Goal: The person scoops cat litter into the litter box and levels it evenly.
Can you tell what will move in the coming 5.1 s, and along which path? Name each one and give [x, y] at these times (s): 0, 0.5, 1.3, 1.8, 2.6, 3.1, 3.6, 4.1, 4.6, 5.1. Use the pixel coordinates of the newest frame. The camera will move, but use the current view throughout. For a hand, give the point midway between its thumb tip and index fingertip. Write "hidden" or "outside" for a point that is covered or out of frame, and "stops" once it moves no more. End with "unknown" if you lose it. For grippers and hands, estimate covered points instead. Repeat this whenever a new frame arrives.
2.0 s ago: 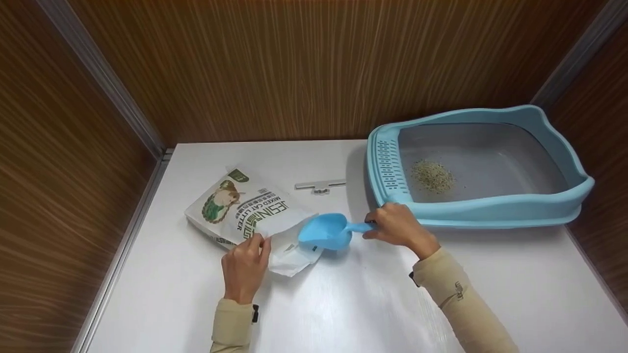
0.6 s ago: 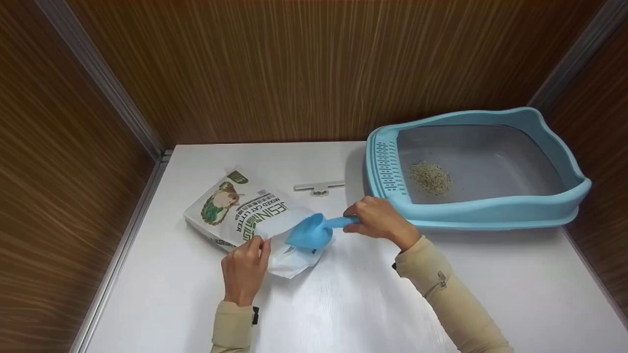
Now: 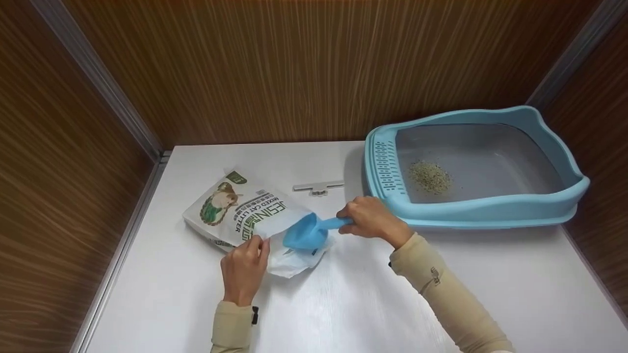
blue plastic scoop: [311, 232] [308, 232] [296, 235] [291, 236] [288, 235] [293, 232] [294, 233] [291, 235] [294, 242] [293, 243]
right hand: [345, 225] [343, 225] [330, 229] [321, 231] [308, 234] [313, 235] [308, 236] [302, 235] [314, 246] [317, 251]

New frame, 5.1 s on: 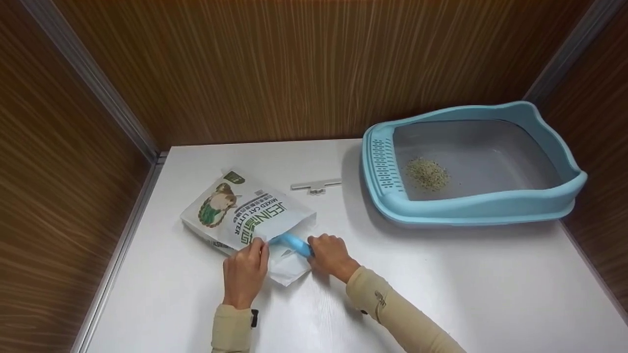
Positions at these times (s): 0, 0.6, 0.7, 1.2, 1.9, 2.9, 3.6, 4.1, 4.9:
blue plastic scoop: [292, 242] [289, 240] [289, 239] [289, 240] [293, 239] [305, 234] [308, 231] [310, 229] [318, 229]
right hand: [316, 250] [310, 244] [310, 243] [313, 243] [323, 247] [340, 247] [343, 245] [340, 244] [361, 242]

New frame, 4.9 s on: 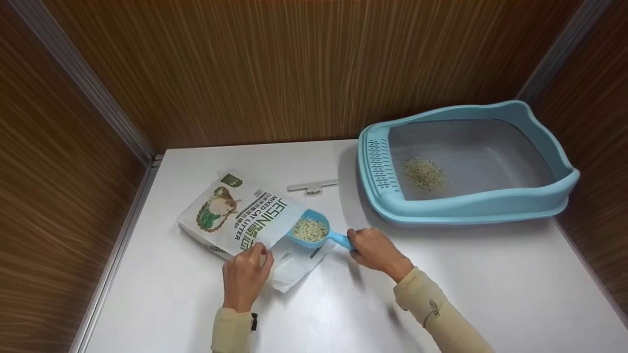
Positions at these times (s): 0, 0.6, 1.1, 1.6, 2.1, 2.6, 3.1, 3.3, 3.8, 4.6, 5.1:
blue plastic scoop: [315, 230] [321, 231] [325, 229] [330, 227] [339, 215] [342, 209] [346, 200] [349, 196] [359, 185] [375, 169] [379, 166]
right hand: [358, 242] [369, 241] [375, 238] [381, 233] [391, 225] [394, 219] [397, 211] [399, 207] [409, 199] [425, 186] [429, 182]

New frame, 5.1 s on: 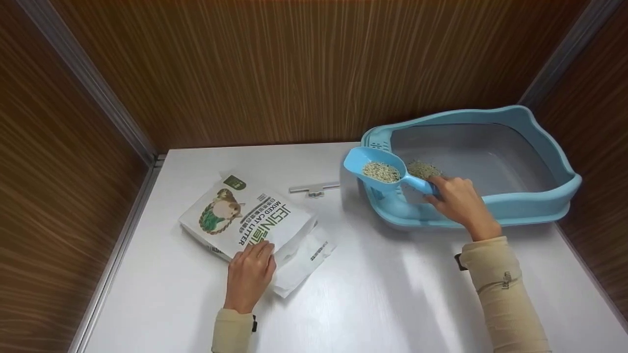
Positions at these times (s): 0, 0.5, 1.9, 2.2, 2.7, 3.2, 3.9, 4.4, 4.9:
blue plastic scoop: [382, 171] [387, 169] [412, 160] [417, 160] [427, 159] [436, 159] [447, 160] [452, 163] [461, 163]
left hand: [278, 249] [275, 251] [272, 258] stops
right hand: [432, 188] [436, 186] [460, 178] [464, 178] [473, 178] [481, 177] [489, 177] [495, 175] [508, 174]

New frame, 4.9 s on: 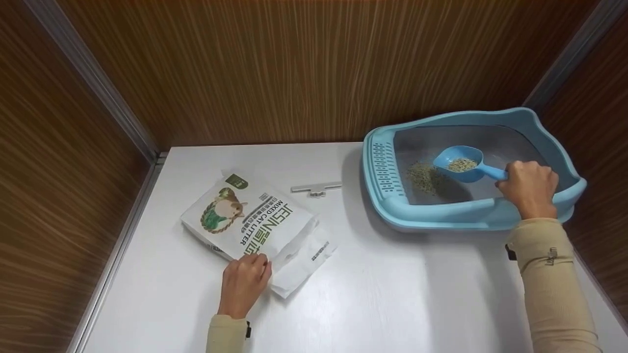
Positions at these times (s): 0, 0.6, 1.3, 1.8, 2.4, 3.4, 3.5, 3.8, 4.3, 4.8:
blue plastic scoop: [465, 165] [469, 167] [477, 159] [482, 149] [473, 161] [461, 158] [460, 156] [458, 154] [436, 160] [408, 178]
left hand: [272, 261] [272, 260] [272, 261] [272, 260] [272, 261] [271, 258] [270, 257] [269, 256] [273, 250] [268, 247]
right hand: [512, 177] [517, 176] [528, 173] [538, 166] [520, 175] [512, 181] [510, 182] [506, 184] [481, 187] [452, 204]

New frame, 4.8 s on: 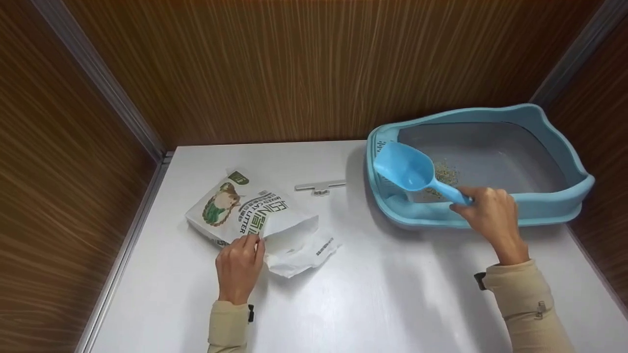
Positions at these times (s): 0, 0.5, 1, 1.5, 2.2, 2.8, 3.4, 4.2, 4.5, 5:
blue plastic scoop: [411, 171] [380, 192] [354, 225] [337, 237] [322, 239] [319, 239] [306, 235] [296, 232] [299, 230] [307, 224]
left hand: [265, 239] [264, 237] [265, 233] [268, 233] [269, 234] [271, 232] [274, 232] [275, 233] [280, 240] [283, 242]
right hand: [458, 197] [430, 213] [407, 236] [391, 244] [365, 244] [361, 239] [342, 238] [325, 234] [321, 232] [317, 228]

